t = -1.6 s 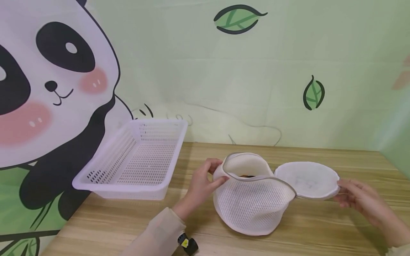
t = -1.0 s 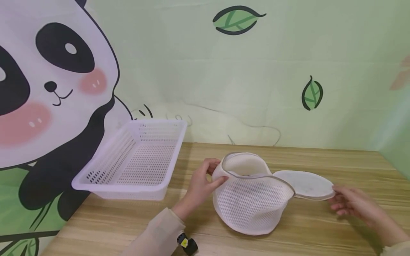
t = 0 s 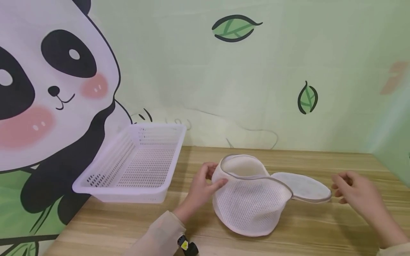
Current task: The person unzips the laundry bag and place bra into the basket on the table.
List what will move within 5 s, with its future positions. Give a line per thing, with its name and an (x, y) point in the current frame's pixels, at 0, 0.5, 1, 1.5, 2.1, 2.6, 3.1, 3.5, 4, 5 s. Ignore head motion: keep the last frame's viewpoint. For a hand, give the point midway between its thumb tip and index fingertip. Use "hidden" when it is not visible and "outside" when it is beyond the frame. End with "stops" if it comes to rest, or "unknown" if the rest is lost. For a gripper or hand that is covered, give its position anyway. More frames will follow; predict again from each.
white mesh laundry bag: (252, 197) (251, 199) (251, 202) (253, 203) (253, 204) (252, 205) (251, 206) (251, 207) (250, 209) (251, 212)
left hand: (219, 169) (220, 173) (221, 177) (225, 180) (225, 181) (227, 183) (217, 178) (215, 176) (216, 173) (259, 162)
right hand: (320, 174) (303, 179) (295, 184) (282, 184) (275, 185) (273, 184) (273, 186) (272, 190) (270, 195) (268, 196)

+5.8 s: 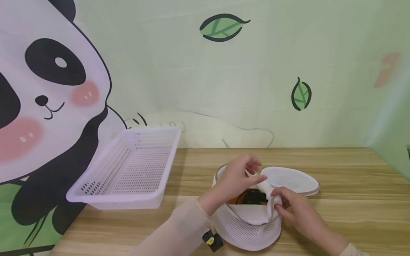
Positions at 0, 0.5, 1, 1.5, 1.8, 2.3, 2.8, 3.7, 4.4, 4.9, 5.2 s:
orange bra with black straps: (250, 198) (250, 198) (250, 198) (250, 198) (250, 198) (250, 198) (250, 198) (250, 198) (244, 193) stops
left hand: (256, 168) (248, 179) (246, 183) (243, 186) (243, 186) (249, 188) (242, 188) (240, 189) (238, 195) stops

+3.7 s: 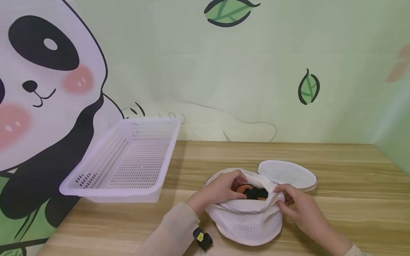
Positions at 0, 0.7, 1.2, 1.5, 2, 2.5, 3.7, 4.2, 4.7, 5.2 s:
orange bra with black straps: (251, 193) (251, 195) (250, 194) (251, 194) (250, 191) (247, 188) (242, 179) (239, 172) (237, 165) (235, 161)
left hand: (241, 185) (239, 191) (239, 192) (239, 191) (237, 186) (235, 181) (229, 166) (226, 159) (222, 153) (218, 149)

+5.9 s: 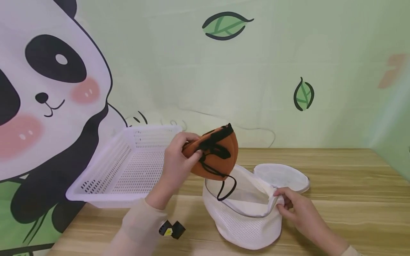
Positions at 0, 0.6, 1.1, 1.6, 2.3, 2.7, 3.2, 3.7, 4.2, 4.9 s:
orange bra with black straps: (213, 153) (183, 148) (155, 145) (139, 157) (142, 176) (144, 178) (143, 178) stops
left hand: (198, 144) (171, 138) (142, 137) (132, 149) (140, 166) (143, 169) (142, 171) (142, 168) (142, 169) (141, 162)

